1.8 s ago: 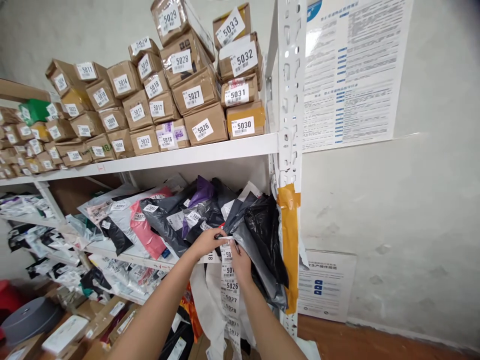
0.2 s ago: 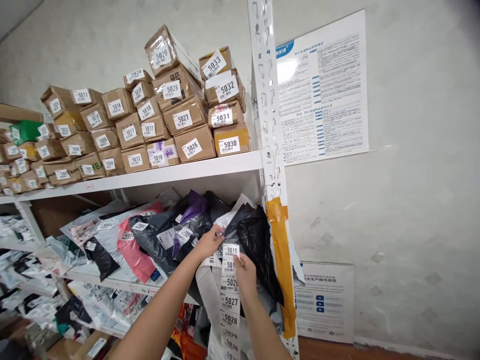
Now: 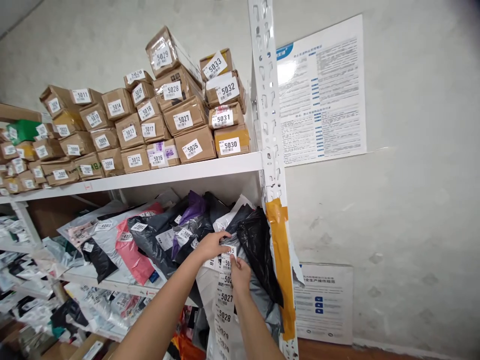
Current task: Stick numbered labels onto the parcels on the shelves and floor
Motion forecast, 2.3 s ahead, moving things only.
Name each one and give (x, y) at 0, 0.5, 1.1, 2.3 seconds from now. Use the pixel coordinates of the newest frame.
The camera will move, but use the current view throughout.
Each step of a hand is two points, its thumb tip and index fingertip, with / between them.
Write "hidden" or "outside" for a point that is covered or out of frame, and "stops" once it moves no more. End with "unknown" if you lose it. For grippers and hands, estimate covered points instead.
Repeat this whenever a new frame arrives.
long strip of numbered labels: (224, 300) (240, 300) (249, 294) (235, 307)
left hand: (228, 246)/(230, 238) (227, 247)/(231, 242) (234, 244)/(237, 243) (236, 251)/(237, 247)
right hand: (229, 252)/(228, 258) (237, 268)/(237, 281) (249, 258)/(248, 253) (239, 259)/(237, 259)

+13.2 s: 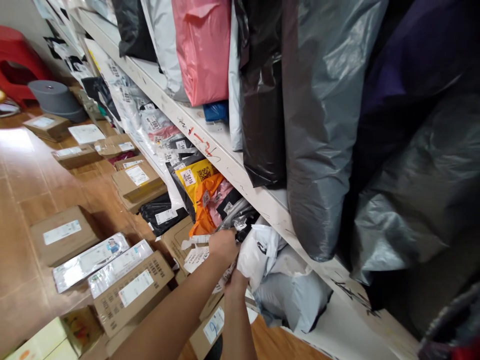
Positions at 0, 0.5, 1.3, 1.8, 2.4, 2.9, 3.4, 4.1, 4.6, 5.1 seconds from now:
long strip of numbered labels: (210, 268) (208, 260) (233, 294) (235, 294) (281, 269) (290, 282) (266, 260) (270, 273) stops
white plastic mailer parcel: (259, 252) (259, 252) (259, 252) (259, 252) (264, 236) (274, 246) (279, 229) (286, 249) stops
label numbered 5030: hidden hidden hidden (242, 273) (291, 254) (299, 267) (274, 241) (278, 254) stops
left hand: (236, 242)/(234, 237) (234, 236)/(236, 237) (237, 253)/(243, 248) (239, 251)/(241, 251) (287, 263)/(284, 262) (252, 245)/(252, 239) (265, 233)/(267, 220) (247, 227)/(254, 213) stops
right hand: (239, 253)/(232, 247) (234, 267)/(229, 262) (248, 264)/(242, 258) (240, 282)/(234, 279) (291, 263)/(283, 269) (301, 273)/(295, 271) (279, 253)/(271, 252) (281, 261)/(274, 272) stops

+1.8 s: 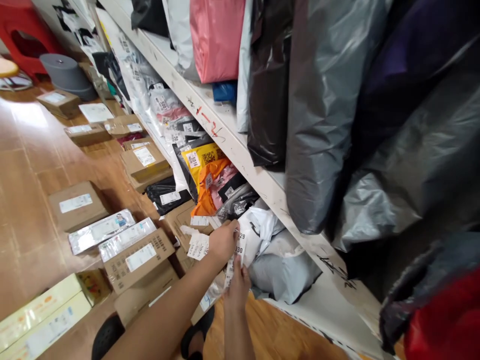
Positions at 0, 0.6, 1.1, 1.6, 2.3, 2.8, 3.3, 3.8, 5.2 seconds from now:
long strip of numbered labels: (229, 268) (273, 250) (279, 260) (260, 241) (263, 252) (261, 250) (263, 250) stops
white plastic mailer parcel: (259, 228) (260, 220) (268, 227) (276, 214) (279, 231) (280, 230) (281, 231) (283, 232) (279, 235)
label numbered 5030: (237, 252) (283, 237) (290, 248) (269, 226) (272, 237) (270, 235) (272, 236) (273, 237) (276, 239)
left hand: (236, 232)/(237, 232) (279, 246)/(276, 246) (248, 227)/(249, 222) (262, 219)/(265, 207) (245, 211)/(253, 200) (245, 210)/(253, 199) (243, 210)/(252, 199) (242, 209)/(252, 198) (241, 209)/(247, 197)
right hand: (234, 258)/(229, 256) (283, 245)/(274, 250) (291, 254)/(285, 252) (273, 236)/(265, 235) (274, 243)/(266, 252) (273, 242)/(265, 252) (274, 242)/(265, 251) (276, 242)/(267, 252) (276, 245)/(269, 254)

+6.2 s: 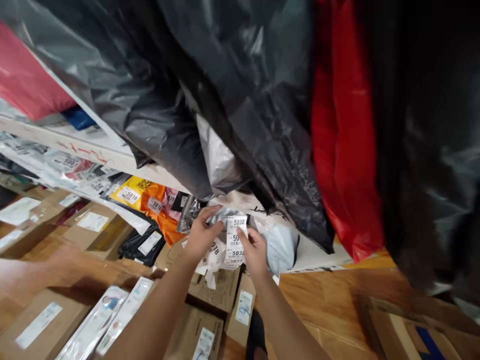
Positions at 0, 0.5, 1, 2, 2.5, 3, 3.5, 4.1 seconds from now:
long strip of numbered labels: (235, 243) (226, 252) (218, 261) (225, 260) (236, 265) (233, 268) (220, 236) (216, 244)
white plastic mailer parcel: (225, 208) (225, 208) (225, 208) (225, 208) (225, 208) (227, 226) (223, 206) (230, 205)
label numbered 5030: (237, 223) (227, 219) (217, 216) (222, 221) (219, 220) hidden hidden hidden
left hand: (220, 221)/(224, 210) (253, 254)/(259, 223) (210, 224)/(212, 223) (216, 220)/(217, 218) (212, 221)/(216, 216) (211, 219)/(215, 218) (209, 224)/(216, 216) (213, 215)/(211, 217)

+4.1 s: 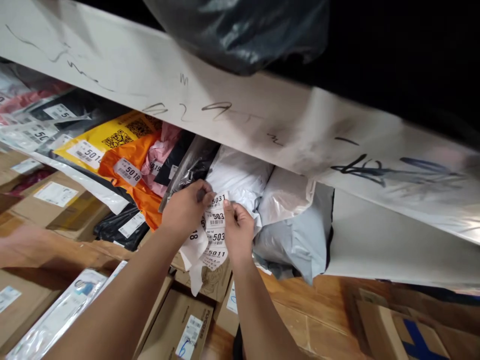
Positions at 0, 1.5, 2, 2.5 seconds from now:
long strip of numbered labels: (215, 232) (233, 244) (250, 229) (246, 230)
left hand: (213, 193)/(210, 196) (233, 189)/(237, 184) (224, 188)/(236, 178) (222, 186)/(234, 177)
right hand: (227, 201)/(226, 218) (247, 194)/(250, 210) (251, 208)/(250, 217) (248, 210)/(245, 214)

